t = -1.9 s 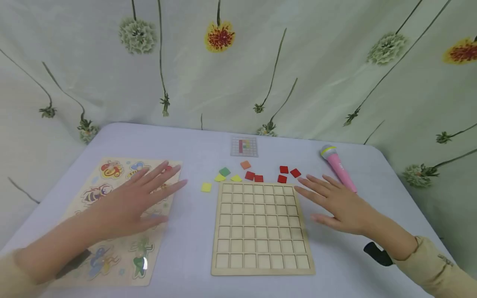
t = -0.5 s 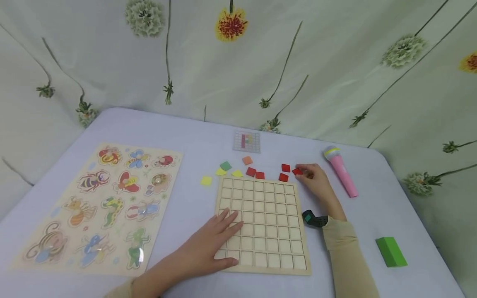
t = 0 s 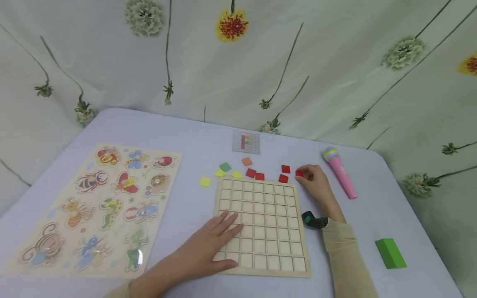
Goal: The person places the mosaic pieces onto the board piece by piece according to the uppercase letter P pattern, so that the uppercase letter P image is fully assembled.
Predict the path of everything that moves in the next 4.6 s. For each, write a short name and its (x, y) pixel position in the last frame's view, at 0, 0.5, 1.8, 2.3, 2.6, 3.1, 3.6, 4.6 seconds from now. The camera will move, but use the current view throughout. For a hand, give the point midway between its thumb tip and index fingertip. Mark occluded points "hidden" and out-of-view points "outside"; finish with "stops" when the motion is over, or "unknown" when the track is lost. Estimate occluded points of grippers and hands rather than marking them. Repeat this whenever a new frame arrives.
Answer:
red square tile: (300, 173) (300, 175) (249, 206) stops
red square tile: (285, 169) (285, 169) (285, 169) (285, 169) (285, 169) (285, 169) (288, 170) (249, 196)
right hand: (288, 174) (292, 173) (239, 201) (238, 203) (257, 176) (275, 167) (278, 169) (239, 193)

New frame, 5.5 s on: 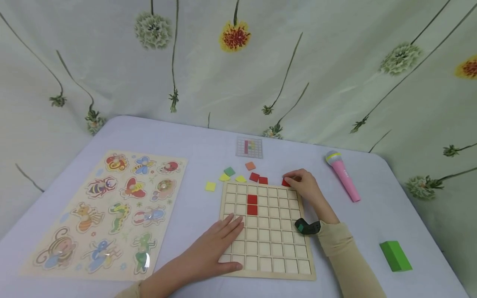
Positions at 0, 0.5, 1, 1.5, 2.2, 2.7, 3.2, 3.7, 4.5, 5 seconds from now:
red square tile: (286, 182) (287, 182) (280, 181) (253, 219) stops
red square tile: (263, 180) (263, 180) (263, 180) (263, 180) (263, 180) (263, 180) (264, 179) (258, 213) (252, 234) (252, 233)
right hand: (275, 177) (278, 178) (271, 180) (245, 215) (252, 195) (255, 177) (257, 176) (253, 207) (243, 227) (247, 174)

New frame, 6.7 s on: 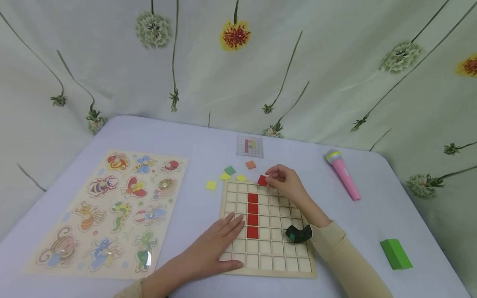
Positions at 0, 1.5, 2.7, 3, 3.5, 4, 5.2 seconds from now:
red square tile: (263, 180) (253, 245) stops
orange square tile: (250, 165) (250, 165) (253, 169) (261, 174) (264, 199) stops
right hand: (255, 178) (242, 230) (243, 168) (252, 171) (255, 195) (253, 187) (286, 190)

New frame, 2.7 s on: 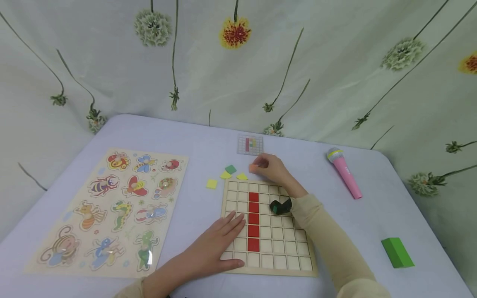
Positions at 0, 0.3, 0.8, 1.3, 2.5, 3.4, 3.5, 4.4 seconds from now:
orange square tile: (253, 168) (262, 173) (264, 198) stops
right hand: (244, 167) (253, 170) (256, 194) (253, 186) (287, 189) stops

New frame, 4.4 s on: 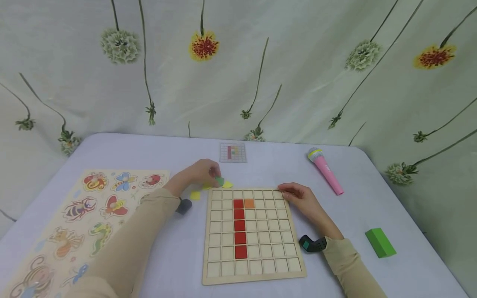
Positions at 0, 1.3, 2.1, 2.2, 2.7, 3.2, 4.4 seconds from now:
green square tile: (220, 181) (251, 221) stops
yellow square tile: (208, 185) (208, 185) (208, 185) (208, 185) (207, 183) (209, 179) (260, 199)
left hand: (210, 182) (242, 218) (207, 182) (201, 181) (199, 183) (198, 180) (251, 194)

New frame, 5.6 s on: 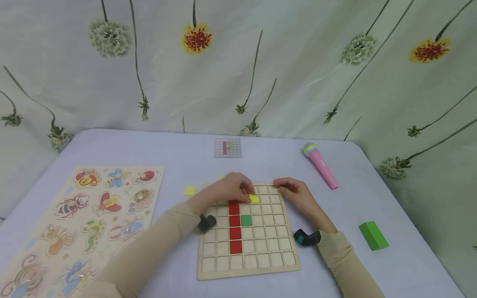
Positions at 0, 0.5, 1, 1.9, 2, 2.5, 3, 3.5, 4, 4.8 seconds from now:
yellow square tile: (190, 191) (190, 191) (191, 190) (192, 189) (200, 188) (255, 204) (256, 208) stops
left hand: (243, 198) (244, 199) (229, 182) (185, 186) (193, 184) (245, 199) (247, 204) (246, 208) (244, 207) (242, 196)

